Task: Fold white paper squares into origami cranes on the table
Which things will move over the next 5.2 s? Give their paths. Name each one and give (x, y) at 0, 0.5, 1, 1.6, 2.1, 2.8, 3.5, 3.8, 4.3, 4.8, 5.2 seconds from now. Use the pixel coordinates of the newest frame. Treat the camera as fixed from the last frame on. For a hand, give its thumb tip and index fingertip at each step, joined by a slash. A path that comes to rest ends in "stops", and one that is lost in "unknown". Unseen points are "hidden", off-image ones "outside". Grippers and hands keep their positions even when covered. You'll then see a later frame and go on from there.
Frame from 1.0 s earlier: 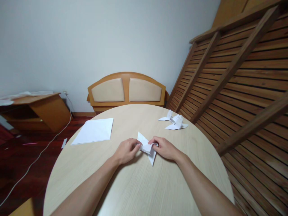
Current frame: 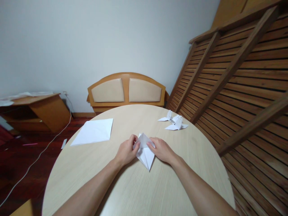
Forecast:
partly folded white origami paper: (145, 152) (146, 152) (145, 154) (145, 154) (147, 155) (149, 158) (144, 151) (143, 152) (141, 152) (144, 148) (139, 145)
left hand: (139, 142)/(138, 142) (140, 141)/(140, 143) (140, 141)/(141, 140) (137, 139)/(140, 141) (141, 145)/(144, 140) (143, 147)/(142, 147) (135, 139)/(133, 132) (134, 137)/(133, 141) (130, 137)/(131, 133) (140, 149)/(141, 139) (136, 145)/(132, 134)
right hand: (147, 142)/(149, 147) (148, 141)/(150, 145) (144, 146)/(147, 141) (141, 143)/(147, 136) (146, 139)/(144, 139) (144, 140)/(141, 141) (142, 155)/(141, 136) (141, 157)/(140, 145) (140, 166)/(137, 146) (142, 154)/(138, 142) (142, 154)/(138, 143)

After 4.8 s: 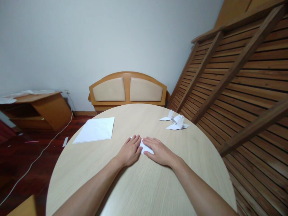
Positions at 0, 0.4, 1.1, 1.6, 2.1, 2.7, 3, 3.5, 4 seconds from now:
partly folded white origami paper: (145, 148) (141, 144) (141, 141) (142, 141) stops
left hand: (141, 148)/(142, 139) (137, 144)/(133, 133) (141, 147)/(139, 137) (142, 148)/(136, 136) (141, 149)/(142, 138) (141, 147)/(142, 145) (140, 145)/(141, 146) (136, 144)/(141, 143) (135, 147)/(142, 144)
right hand: (144, 154)/(140, 142) (143, 153)/(139, 142) (140, 155)/(141, 141) (143, 150)/(147, 137) (142, 152)/(143, 138) (145, 148)/(143, 140) (147, 143)/(144, 143) (149, 142)/(144, 143) (140, 157)/(141, 141)

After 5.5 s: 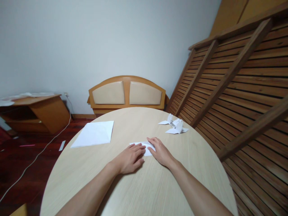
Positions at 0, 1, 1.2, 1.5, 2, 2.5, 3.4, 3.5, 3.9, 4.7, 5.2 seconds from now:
left hand: (143, 161)/(148, 152) (140, 154)/(141, 144) (136, 150)/(135, 141) (142, 153)/(144, 142) (141, 153)/(143, 143) (142, 154)/(144, 142) (141, 154)/(144, 144) (141, 154)/(144, 144) (141, 154)/(144, 143) (141, 155)/(145, 143) (139, 146)/(139, 147)
right hand: (149, 147)/(145, 139) (141, 159)/(142, 143) (140, 162)/(142, 143) (141, 163)/(142, 142) (141, 157)/(143, 141) (147, 153)/(142, 142) (158, 149)/(147, 142) (158, 150)/(146, 143) (156, 147)/(147, 142) (152, 146)/(145, 143) (152, 141)/(149, 141)

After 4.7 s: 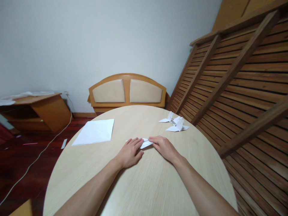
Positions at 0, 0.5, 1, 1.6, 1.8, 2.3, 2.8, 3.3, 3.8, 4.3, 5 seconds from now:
left hand: (142, 152)/(145, 141) (139, 143)/(140, 144) (139, 142)/(135, 149) (136, 139)/(135, 145) (137, 140)/(136, 141) (143, 151)/(147, 143) (140, 146)/(142, 145) (142, 150)/(146, 144) (140, 150)/(140, 140) (144, 156)/(147, 145) (144, 157)/(147, 145)
right hand: (153, 143)/(146, 140) (152, 139)/(150, 139) (149, 142)/(148, 138) (144, 151)/(138, 140) (144, 152)/(138, 143) (145, 150)/(142, 143) (147, 145)/(146, 146) (151, 143)/(146, 142) (142, 154)/(144, 140) (147, 150)/(150, 138) (148, 148)/(152, 137)

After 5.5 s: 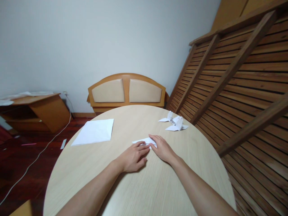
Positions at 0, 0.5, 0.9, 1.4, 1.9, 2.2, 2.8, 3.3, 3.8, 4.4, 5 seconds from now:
left hand: (146, 159)/(153, 151) (146, 160)/(153, 152) (145, 152)/(149, 146) (142, 150)/(143, 140) (142, 149)/(144, 139) (142, 149)/(141, 139) (138, 147)/(136, 138) (140, 149)/(141, 139) (140, 148)/(141, 144) (141, 147)/(141, 146) (140, 146)/(141, 145)
right hand: (151, 143)/(148, 135) (150, 142)/(146, 142) (147, 147)/(144, 140) (144, 152)/(145, 140) (142, 154)/(144, 140) (145, 152)/(151, 140) (143, 150)/(143, 140) (143, 150)/(142, 140) (144, 149)/(140, 142) (144, 147)/(140, 144) (144, 146)/(142, 144)

